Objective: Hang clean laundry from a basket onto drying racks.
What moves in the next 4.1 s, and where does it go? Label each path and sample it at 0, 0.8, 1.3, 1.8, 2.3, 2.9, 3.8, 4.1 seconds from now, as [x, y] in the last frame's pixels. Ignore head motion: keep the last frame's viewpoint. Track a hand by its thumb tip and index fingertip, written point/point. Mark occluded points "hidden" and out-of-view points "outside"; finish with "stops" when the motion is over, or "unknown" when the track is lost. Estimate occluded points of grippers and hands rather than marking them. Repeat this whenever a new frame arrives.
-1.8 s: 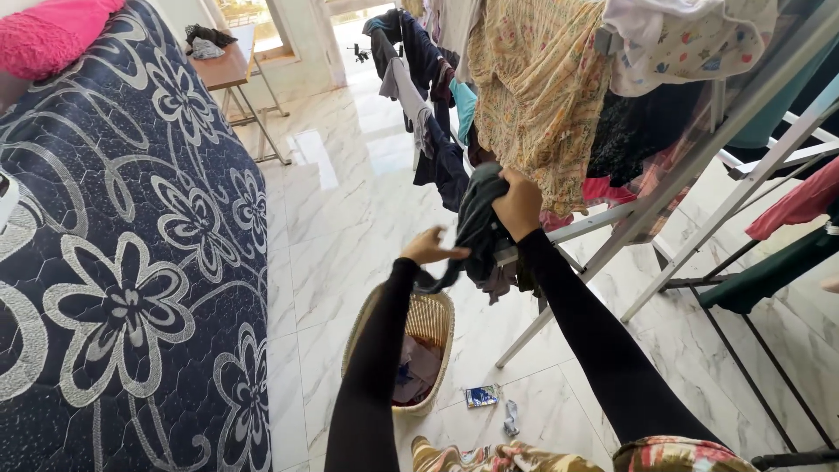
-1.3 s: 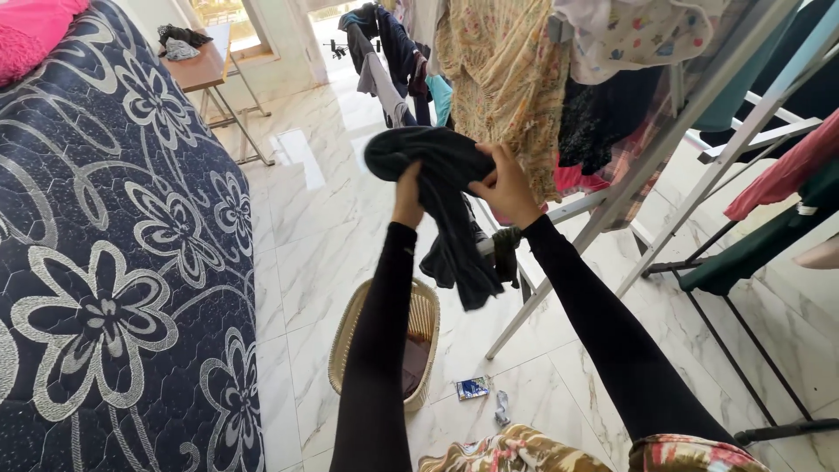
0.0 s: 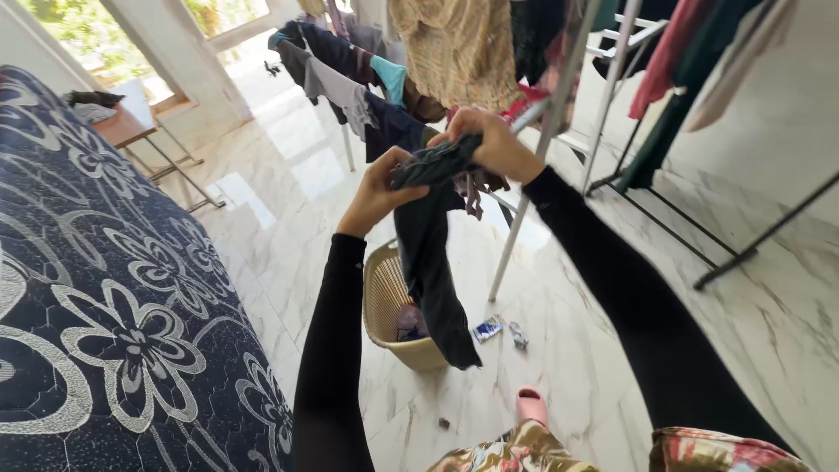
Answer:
dark green pants: [426, 236] [527, 248] [535, 306] [457, 296] [338, 272] [282, 155] [284, 73] [295, 33]
left hand: [425, 192]/[416, 168] [461, 217]/[432, 182] [468, 270]/[444, 252] [377, 276]/[373, 268] [307, 203]/[302, 186] [332, 231]/[308, 218] [275, 73]/[296, 78] [290, 37]/[303, 32]
right hand: [456, 155]/[456, 141] [623, 191]/[586, 183] [621, 225]/[615, 218] [546, 218]/[549, 203] [351, 235]/[343, 191] [248, 36]/[238, 23] [289, 76]/[286, 70] [299, 44]/[295, 32]

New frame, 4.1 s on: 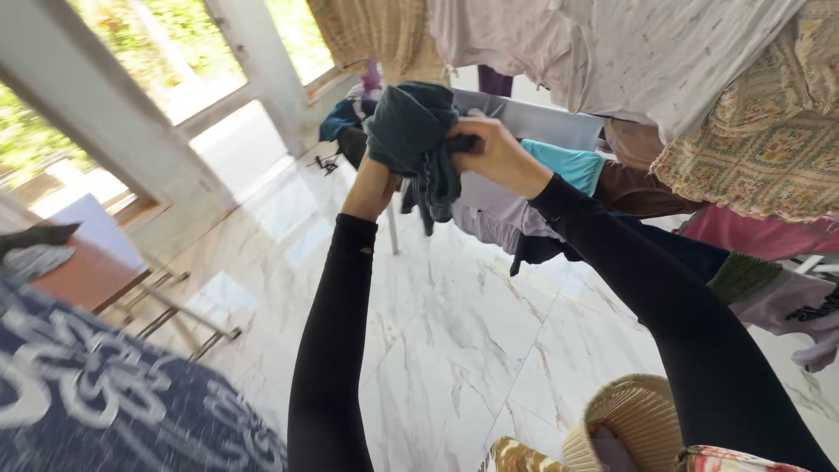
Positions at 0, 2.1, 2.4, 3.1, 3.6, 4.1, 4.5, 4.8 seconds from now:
dark green pants: [416, 138] outside outside outside outside outside outside outside
left hand: [391, 141]/[403, 130] outside outside outside outside outside outside outside
right hand: [451, 160]/[442, 142] outside outside outside outside outside outside unknown

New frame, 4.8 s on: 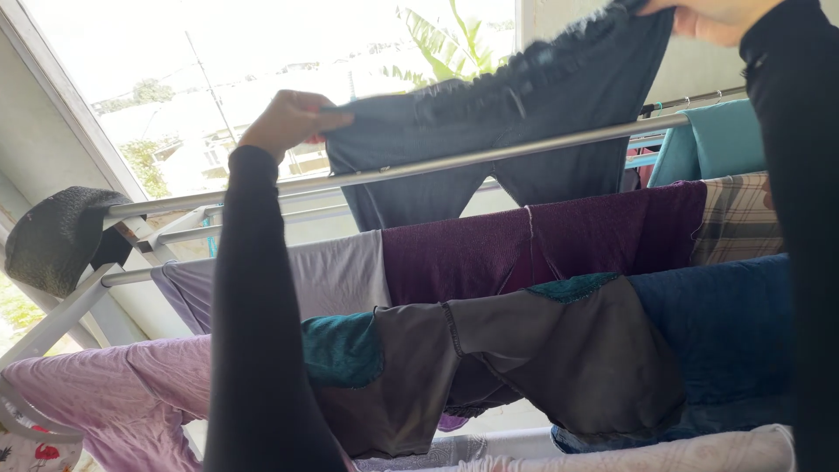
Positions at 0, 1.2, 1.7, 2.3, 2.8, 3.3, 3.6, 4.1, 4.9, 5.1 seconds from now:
dark green pants: [492, 131] [514, 177] [506, 160] [524, 165] [522, 165] [598, 157] [598, 157] [598, 157] hidden hidden
left hand: [344, 112]/[336, 116] [432, 202]/[418, 206] [371, 137]/[375, 138] [392, 159]/[387, 154] [403, 170]/[394, 162] [495, 208]/[451, 188] [661, 265]/[566, 237] unknown

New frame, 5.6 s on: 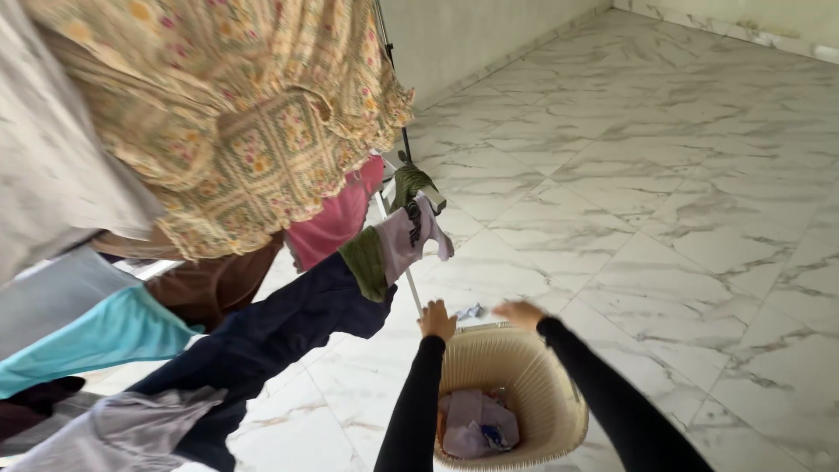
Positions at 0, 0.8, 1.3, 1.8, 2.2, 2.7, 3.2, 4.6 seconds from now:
bundle of lavender and colorful clothes: [476, 422] [476, 422] [460, 448] [451, 446] [432, 452] [434, 445] [487, 390] outside
left hand: [457, 311]/[443, 297] [434, 371]/[433, 365] [446, 405]/[444, 397] [449, 417]/[451, 408] [450, 416]/[452, 408] [445, 375]/[446, 361] [450, 348]/[441, 340] outside/[496, 439]
right hand: [494, 312]/[498, 313] [488, 411]/[494, 408] [482, 422]/[515, 413] [447, 457]/[473, 448] [447, 443]/[461, 436] [460, 413]/[462, 412] [522, 335]/[516, 337] [592, 380]/[609, 361]

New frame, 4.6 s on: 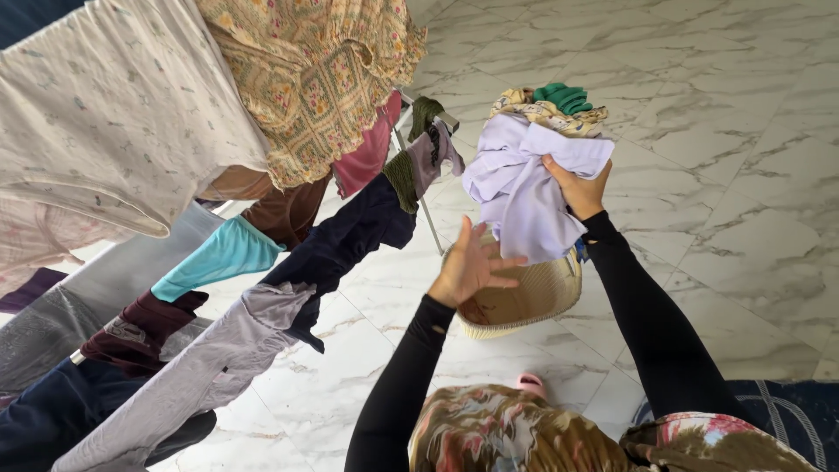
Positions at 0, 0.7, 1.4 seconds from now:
bundle of lavender and colorful clothes: [537, 173] [524, 155] [444, 97]
left hand: [463, 218]/[485, 222] [458, 165]/[487, 160] [397, 130]/[417, 120]
right hand: [544, 159]/[556, 146] [540, 166]/[540, 147] [461, 99]/[447, 97]

